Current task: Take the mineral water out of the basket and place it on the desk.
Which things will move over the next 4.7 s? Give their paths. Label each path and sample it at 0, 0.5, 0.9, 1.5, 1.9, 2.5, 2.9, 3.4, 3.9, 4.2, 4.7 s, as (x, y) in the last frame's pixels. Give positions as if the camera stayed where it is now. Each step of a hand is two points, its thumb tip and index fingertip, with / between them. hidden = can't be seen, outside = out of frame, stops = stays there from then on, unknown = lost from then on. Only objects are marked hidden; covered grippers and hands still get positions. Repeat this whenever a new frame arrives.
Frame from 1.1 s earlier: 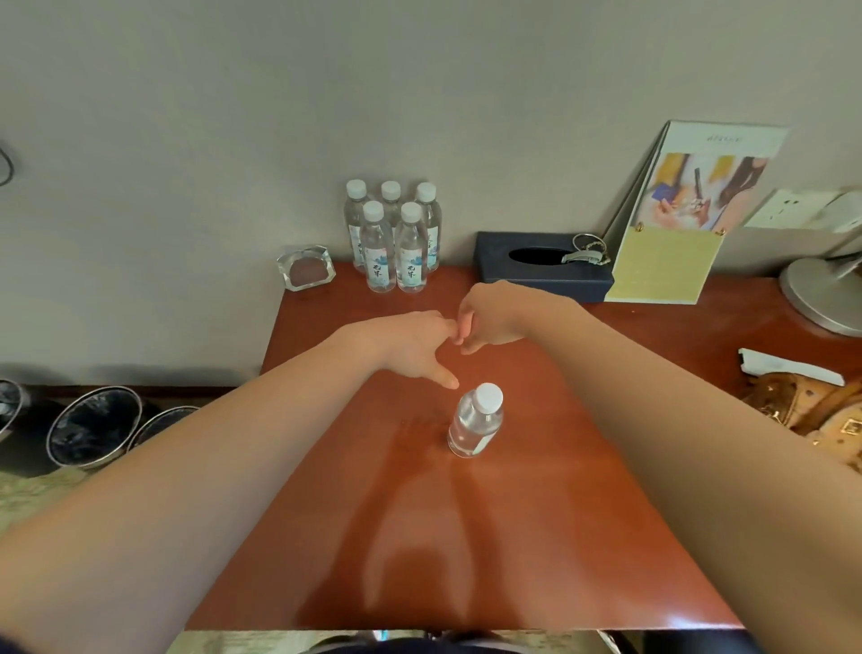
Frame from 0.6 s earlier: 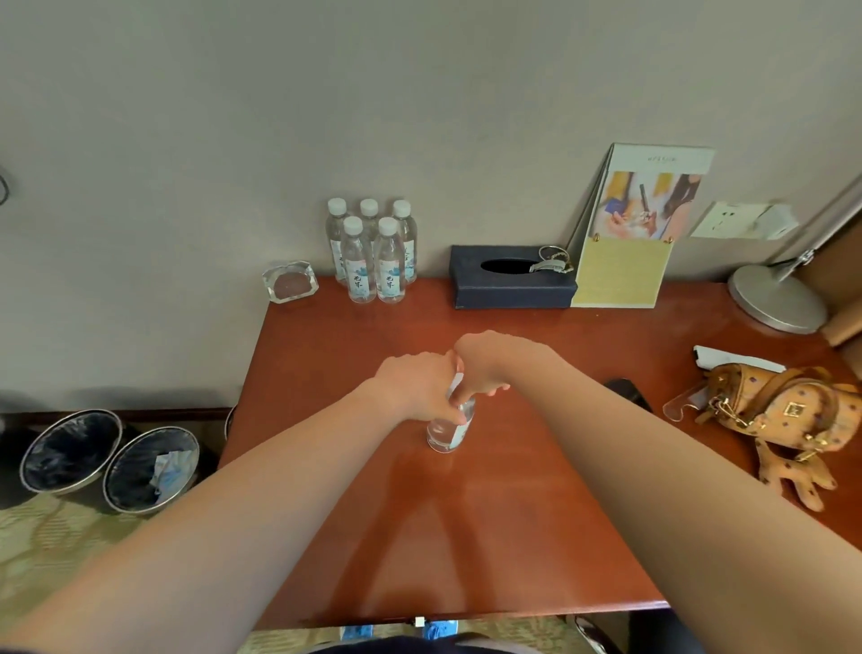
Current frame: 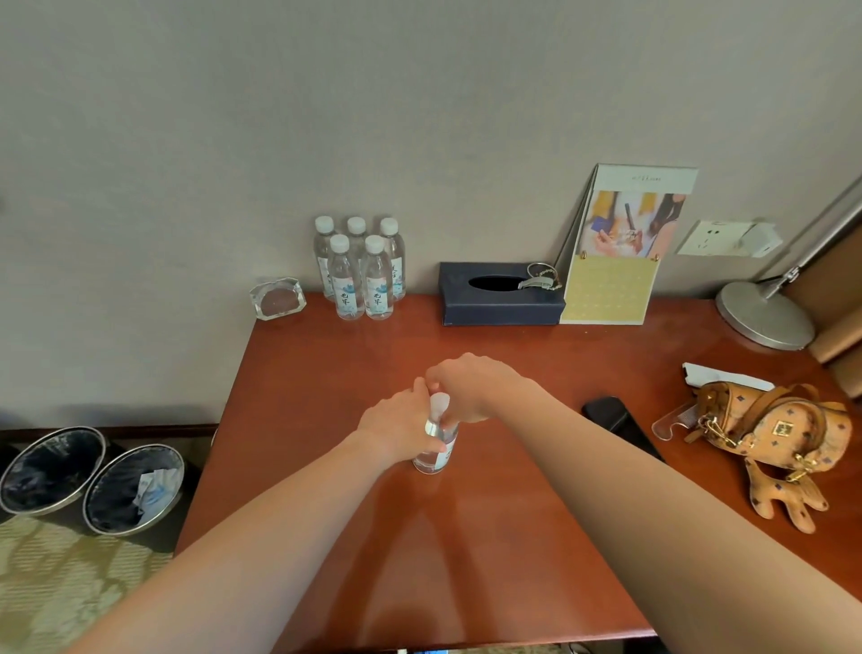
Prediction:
clear water bottle with white cap: (435, 436) (404, 406) (370, 371) (345, 312) (348, 301) (353, 290) (355, 292) (357, 296) stops
left hand: (447, 445)/(428, 399) (408, 413)/(401, 370) (369, 374)/(365, 340) (342, 316)/(344, 294) (343, 300)/(349, 278) (343, 282)/(345, 262) (350, 290)/(347, 261) (337, 323)/(312, 283) (354, 317)/(308, 264) (353, 320)/(314, 258) (362, 314)/(324, 250)
right hand: (444, 425)/(428, 391) (410, 386)/(407, 367) (372, 346)/(375, 336) (339, 292)/(357, 277) (346, 282)/(358, 270) (350, 267)/(361, 257) (348, 276)/(363, 261) (366, 312)/(392, 290) (364, 315)/(407, 251) stops

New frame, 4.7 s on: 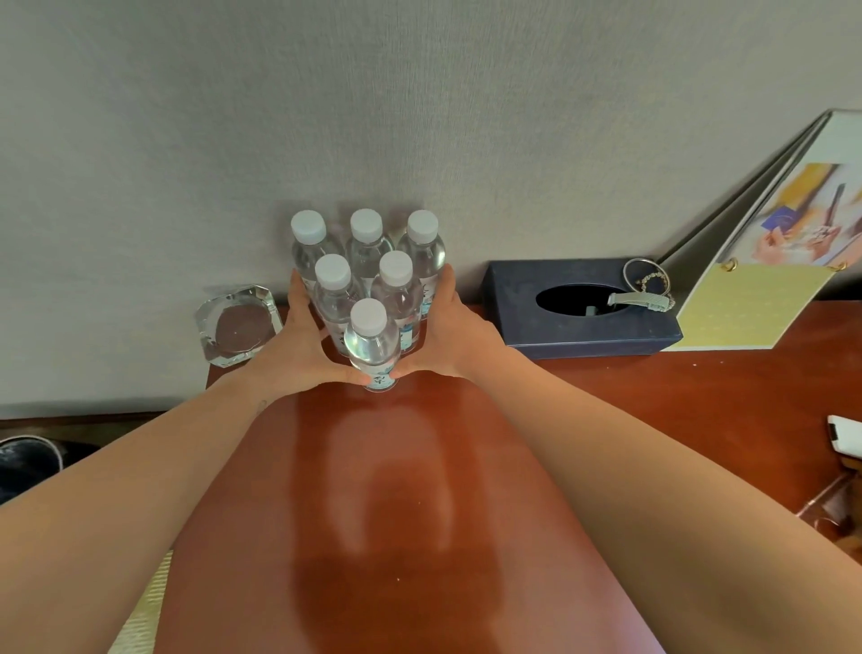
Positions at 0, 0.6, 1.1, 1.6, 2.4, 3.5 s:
clear water bottle with white cap: (373, 347) (386, 345) stops
left hand: (380, 382)/(306, 258) (389, 382)/(316, 263) (391, 388)/(331, 277) (360, 337)/(343, 320) (354, 332)/(341, 302) (321, 315)/(297, 270)
right hand: (386, 377)/(442, 261) (394, 377)/(450, 260) (401, 377)/(456, 266) (385, 384)/(424, 364) (380, 377)/(421, 364) (417, 345)/(433, 323)

